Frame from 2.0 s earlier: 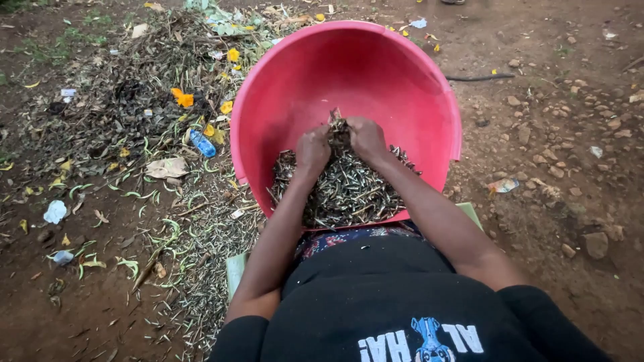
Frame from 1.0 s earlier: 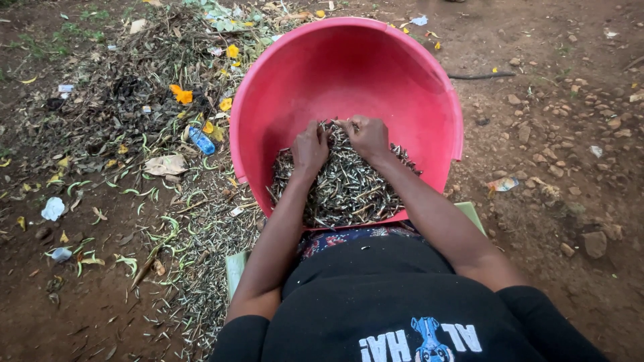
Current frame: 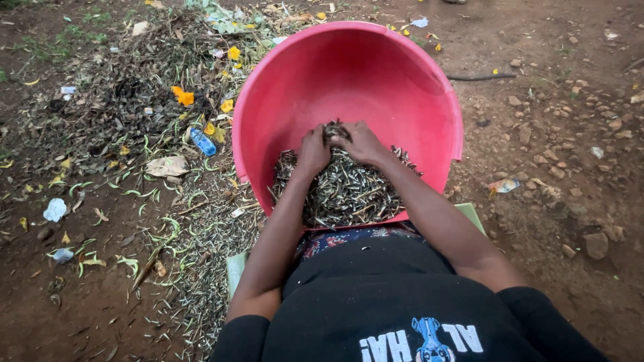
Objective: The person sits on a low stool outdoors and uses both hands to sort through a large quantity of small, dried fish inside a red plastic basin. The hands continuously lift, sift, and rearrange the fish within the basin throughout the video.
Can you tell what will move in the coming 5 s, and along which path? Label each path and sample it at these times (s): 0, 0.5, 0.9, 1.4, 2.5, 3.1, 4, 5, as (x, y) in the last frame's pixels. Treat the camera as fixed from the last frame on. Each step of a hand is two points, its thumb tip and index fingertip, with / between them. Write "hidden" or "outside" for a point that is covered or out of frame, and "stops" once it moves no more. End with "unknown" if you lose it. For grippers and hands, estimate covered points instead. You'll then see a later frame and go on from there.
left hand: (330, 143)/(324, 127) (327, 133)/(330, 131) (329, 130)/(324, 134) (328, 134)/(320, 130) (325, 138)/(333, 123) (321, 139)/(325, 134) (329, 144)/(316, 137) (324, 128)/(322, 130)
right hand: (328, 144)/(336, 140) (351, 133)/(341, 121) (338, 130)/(341, 128) (334, 127)/(349, 132) (342, 131)/(333, 122) (344, 133)/(342, 130) (331, 141)/(348, 132) (334, 132)/(344, 138)

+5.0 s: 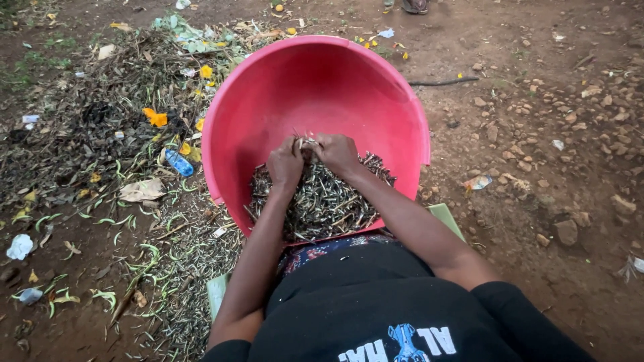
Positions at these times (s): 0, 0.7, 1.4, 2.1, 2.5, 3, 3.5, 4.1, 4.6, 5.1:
left hand: (298, 141)/(296, 143) (305, 149)/(301, 141) (303, 142)/(292, 139) (302, 149)/(304, 143) (301, 144)/(296, 150) (308, 150)/(294, 141) (295, 150)/(301, 149) (301, 139)/(286, 140) (302, 154)/(302, 144) (298, 152)/(300, 146)
right hand: (309, 144)/(318, 149) (308, 158)/(302, 135) (316, 139)/(320, 144) (314, 149)/(307, 140) (311, 146)/(315, 147) (313, 151)/(329, 144) (319, 150)/(306, 141) (307, 142)/(322, 143) (308, 157)/(306, 144) (310, 151)/(313, 151)

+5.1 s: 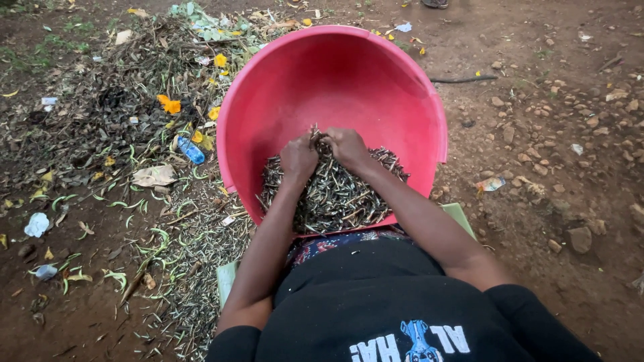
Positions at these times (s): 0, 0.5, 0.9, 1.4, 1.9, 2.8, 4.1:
left hand: (312, 144)/(313, 138) (309, 134)/(294, 127) (314, 146)/(311, 140) (312, 144)/(311, 142) (315, 152)/(300, 146) (304, 133)/(297, 126) (304, 138)/(300, 142)
right hand: (323, 143)/(326, 144) (333, 130)/(343, 128) (319, 153)/(317, 139) (321, 133)/(331, 136) (317, 155)/(331, 151) (312, 151)/(315, 131) (324, 136)/(353, 138)

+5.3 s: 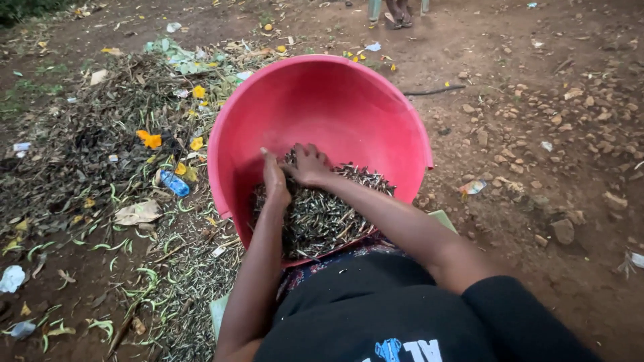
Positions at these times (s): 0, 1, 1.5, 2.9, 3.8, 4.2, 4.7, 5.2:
pile of small dried fish: (316, 209) (314, 205) (315, 204) (319, 206) (323, 199) (318, 201) (323, 199) (318, 194)
left hand: (263, 145)/(277, 152) (277, 146)/(275, 145) (293, 150)/(285, 134) (319, 173)/(315, 171) (297, 161)/(289, 161) (306, 164)/(297, 165) (287, 159)/(288, 162) (256, 141)/(259, 148)
right hand: (278, 163)/(294, 143) (285, 147)/(293, 131) (291, 141)/(294, 141) (372, 90)/(369, 93) (300, 160)/(307, 136) (299, 170)/(313, 156) (288, 196)/(289, 164) (279, 193)/(273, 168)

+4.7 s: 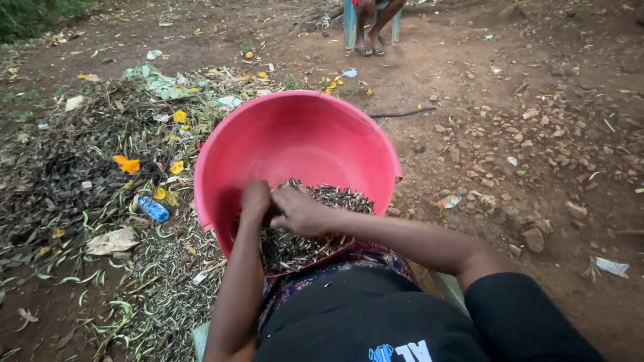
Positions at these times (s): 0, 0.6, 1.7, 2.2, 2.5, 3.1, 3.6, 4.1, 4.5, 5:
pile of small dried fish: (304, 227) (298, 223) (298, 214) (291, 222) stops
left hand: (267, 187)/(268, 190) (235, 171)/(238, 178) (270, 179)/(261, 179) (271, 180)/(260, 168) (268, 178)/(268, 170) (265, 185)/(268, 181) (280, 189)/(279, 174) (279, 186)/(272, 182) (268, 179)/(265, 183) (277, 191)/(283, 183)
right hand: (267, 228)/(268, 195) (259, 223)/(252, 198) (291, 182)/(314, 173) (273, 182)/(270, 175) (284, 181)/(274, 167) (270, 182)/(282, 185) (279, 187)/(284, 173) (289, 181)/(283, 177) (279, 182)/(290, 184) (294, 194)/(286, 181)

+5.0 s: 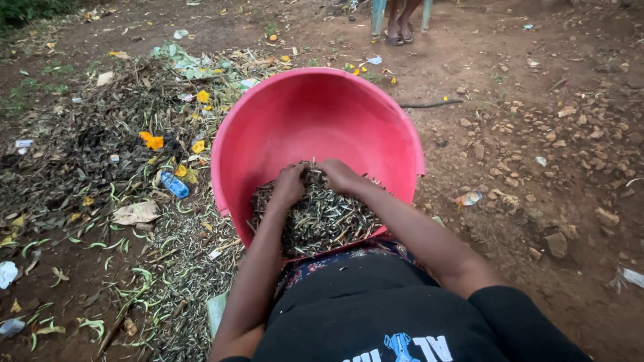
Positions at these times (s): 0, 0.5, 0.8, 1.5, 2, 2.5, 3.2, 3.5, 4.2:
left hand: (302, 177)/(308, 168) (298, 170)/(297, 171) (301, 171)/(294, 166) (298, 172)/(300, 166) (305, 165)/(305, 164) (308, 180)/(298, 166) (301, 165)/(295, 174) (296, 171)/(298, 168) (298, 184)/(307, 175)
right hand: (319, 181)/(312, 167) (315, 174)/(311, 165) (309, 178)/(308, 165) (312, 178)/(309, 172) (307, 177)/(306, 169) (314, 169)/(319, 167) (316, 173)/(314, 175) (310, 170)/(318, 170) (314, 189)/(308, 178)

